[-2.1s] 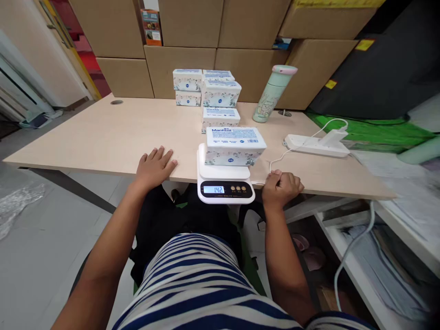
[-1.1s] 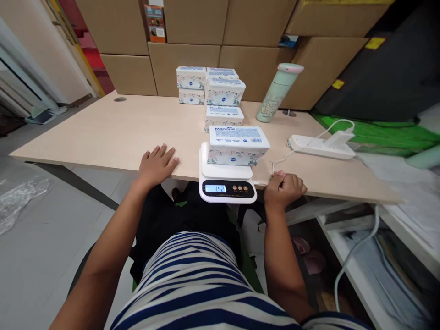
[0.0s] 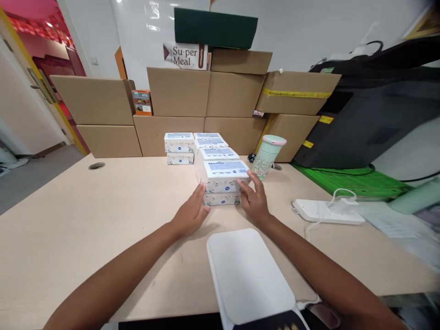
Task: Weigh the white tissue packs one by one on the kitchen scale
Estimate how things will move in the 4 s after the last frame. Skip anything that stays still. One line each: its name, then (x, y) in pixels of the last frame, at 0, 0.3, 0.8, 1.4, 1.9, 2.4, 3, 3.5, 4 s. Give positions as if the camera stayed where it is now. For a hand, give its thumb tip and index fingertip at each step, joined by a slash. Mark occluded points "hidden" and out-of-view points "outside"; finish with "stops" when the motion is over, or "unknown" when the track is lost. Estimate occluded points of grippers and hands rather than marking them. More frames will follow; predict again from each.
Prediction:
white Manhua tissue pack: (225, 176) (188, 186) stops
white Manhua tissue pack: (179, 142) (179, 142) (179, 142) (178, 152) (146, 146) (228, 201) (234, 209) (232, 211) (232, 212)
left hand: (210, 205)/(205, 185) (213, 205)/(209, 188) (191, 190)/(199, 196) (191, 194)/(197, 197) (176, 188)/(181, 187) unknown
right hand: (244, 188)/(235, 181) (241, 193)/(244, 183) (178, 153)/(179, 131) (171, 161)/(177, 144) (142, 155)/(138, 127) (218, 221)/(198, 180) (242, 226)/(223, 194) (236, 219)/(226, 211) (239, 221)/(225, 205)

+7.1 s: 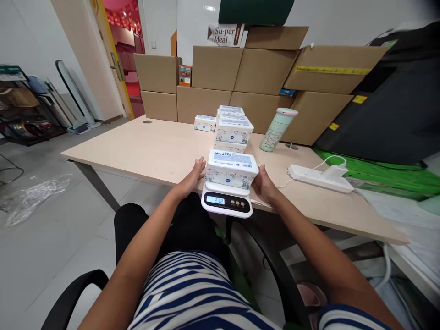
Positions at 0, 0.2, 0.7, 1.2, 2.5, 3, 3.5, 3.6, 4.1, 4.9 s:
white Manhua tissue pack: (232, 170) (232, 170) (231, 170) (231, 170) (231, 170) (231, 170) (229, 168) (230, 165) (230, 156) (228, 154)
left hand: (196, 157)/(202, 155) (194, 156)/(200, 154) (196, 157)/(202, 154) (198, 158)/(206, 154) (205, 160)/(215, 155) unknown
right hand: (262, 162)/(239, 159) (263, 162)/(239, 160) (261, 165)/(254, 153) (277, 171)/(260, 155) (235, 197)/(259, 175) (235, 192)/(249, 195) (225, 179)/(218, 159) (227, 176)/(220, 156) (232, 158)/(227, 150) (226, 154)/(224, 151)

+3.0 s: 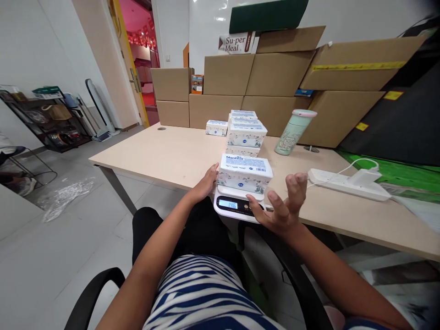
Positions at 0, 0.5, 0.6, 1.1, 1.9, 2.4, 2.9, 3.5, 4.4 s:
white Manhua tissue pack: (245, 173) (242, 170) (243, 167) (243, 158) (241, 156) (241, 155) (241, 156) (241, 156) (244, 159)
white digital kitchen scale: (238, 200) (238, 200) (238, 200) (238, 200) (238, 200) (241, 194) (239, 193) (240, 196) (238, 190)
right hand: (249, 195)/(264, 197) (239, 182)/(231, 161) (240, 179)/(233, 159) (245, 160)/(240, 152) (239, 157)/(237, 153) (237, 158)/(237, 151) (241, 163)/(235, 147) (238, 162)/(237, 152) (244, 175)/(246, 160)

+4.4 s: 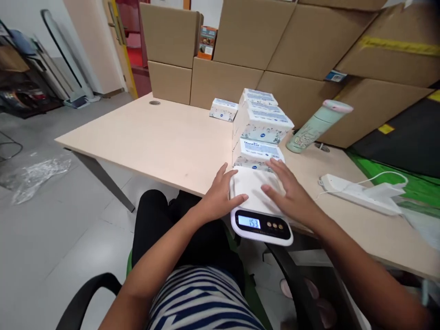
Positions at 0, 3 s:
white Manhua tissue pack: (223, 110) (211, 107)
white digital kitchen scale: (260, 205) (244, 183)
left hand: (249, 196)/(236, 170) (209, 122)/(197, 103)
right hand: (263, 182)/(264, 161) (262, 179)/(262, 177)

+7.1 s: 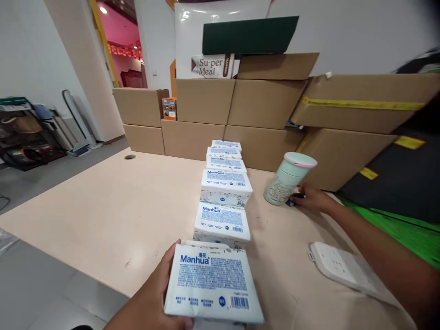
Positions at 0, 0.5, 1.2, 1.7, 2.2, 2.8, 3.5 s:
white Manhua tissue pack: (212, 284) (212, 273) (216, 278) (215, 279) (216, 277) (215, 278) (219, 272)
dark wristwatch: (294, 199) (261, 218) (262, 217) (262, 217) (262, 217) (268, 208) (273, 218)
left hand: outside/(178, 240) (190, 312)/(180, 231) (177, 314)/(168, 232) (178, 317)/(167, 230) (179, 315)/(169, 231) (178, 311)/(167, 230) (178, 321)/(179, 223)
right hand: (284, 186)/(297, 187) (262, 223)/(260, 207) (274, 283)/(274, 261) (245, 205)/(243, 190) (259, 194)/(262, 179) (273, 217)/(270, 203) (231, 323)/(248, 247)

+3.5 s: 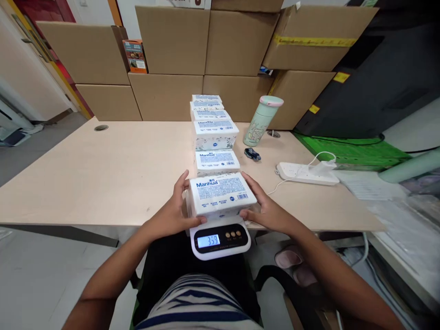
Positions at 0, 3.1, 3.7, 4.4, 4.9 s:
white Manhua tissue pack: (221, 196) (216, 159) stops
left hand: (203, 224)/(184, 169) (198, 168)/(196, 152) (119, 222)/(121, 208) (121, 223)/(122, 208) (116, 223)/(121, 208)
right hand: (238, 211)/(240, 170) (233, 167)/(238, 143) (275, 225)/(295, 211) (284, 227)/(295, 214) (286, 225)/(295, 215)

